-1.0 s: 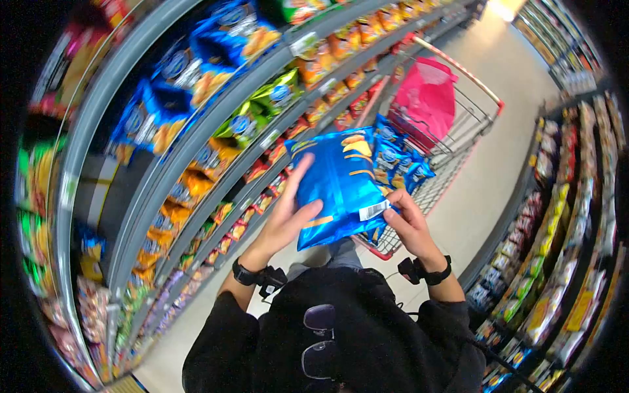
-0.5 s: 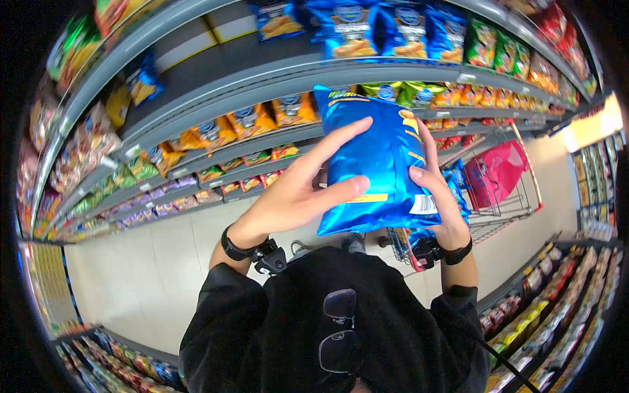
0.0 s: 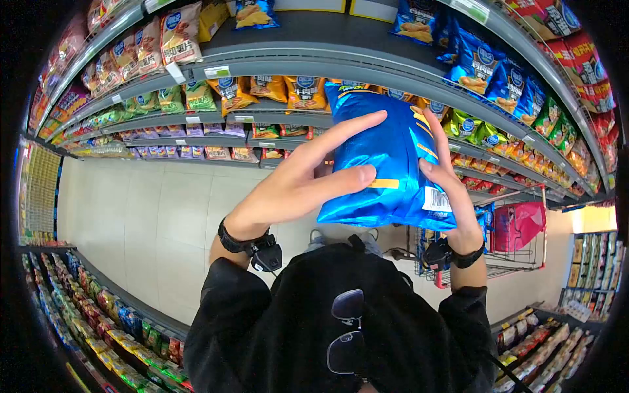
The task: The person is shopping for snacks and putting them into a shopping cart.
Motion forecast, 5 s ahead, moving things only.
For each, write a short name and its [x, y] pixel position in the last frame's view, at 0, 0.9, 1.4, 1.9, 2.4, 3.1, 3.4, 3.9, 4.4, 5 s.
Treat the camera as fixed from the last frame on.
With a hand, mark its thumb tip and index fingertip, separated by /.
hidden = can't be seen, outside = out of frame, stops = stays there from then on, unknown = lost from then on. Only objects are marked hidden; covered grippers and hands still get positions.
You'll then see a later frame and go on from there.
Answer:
blue chip bag: [385, 159] [378, 78] [409, 38] [416, 35] [424, 37] stops
blue chip bag: hidden hidden hidden hidden hidden [478, 246] [460, 253] [459, 250] [533, 230] [515, 175]
left hand: [372, 176]/[380, 119] [355, 62]/[335, 35] [403, 30]/[400, 24] [419, 30]/[409, 13] [423, 38]/[411, 19] [438, 152]/[442, 152] [419, 186]/[420, 185] [457, 192]/[456, 190] [500, 221]/[497, 211] [461, 225]/[495, 194]
right hand: [424, 161]/[426, 111] [410, 78]/[409, 45] [434, 40]/[401, 44] [436, 46]/[441, 34] [429, 51]/[449, 35] [460, 225]/[462, 221] [452, 253]/[456, 259] [448, 250]/[451, 255] [523, 245]/[526, 249] [485, 185]/[481, 165]

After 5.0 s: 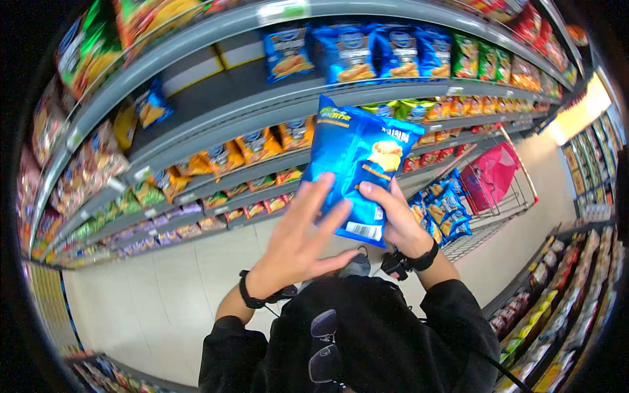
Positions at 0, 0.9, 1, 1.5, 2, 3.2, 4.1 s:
blue chip bag: [360, 169] [196, 196] [196, 184] [210, 122] [237, 105] [289, 54] [292, 59]
left hand: [341, 242]/[349, 202] [199, 257]/[171, 215] [202, 242]/[172, 201] [206, 174]/[188, 149] [226, 146]/[204, 119] [285, 62]/[272, 50] [276, 88]/[262, 73]
right hand: [361, 186]/[363, 162] [251, 181]/[248, 168] [250, 162]/[242, 159] [254, 162]/[251, 113] [280, 115]/[269, 109] [298, 76]/[291, 56] [359, 169]/[362, 148]

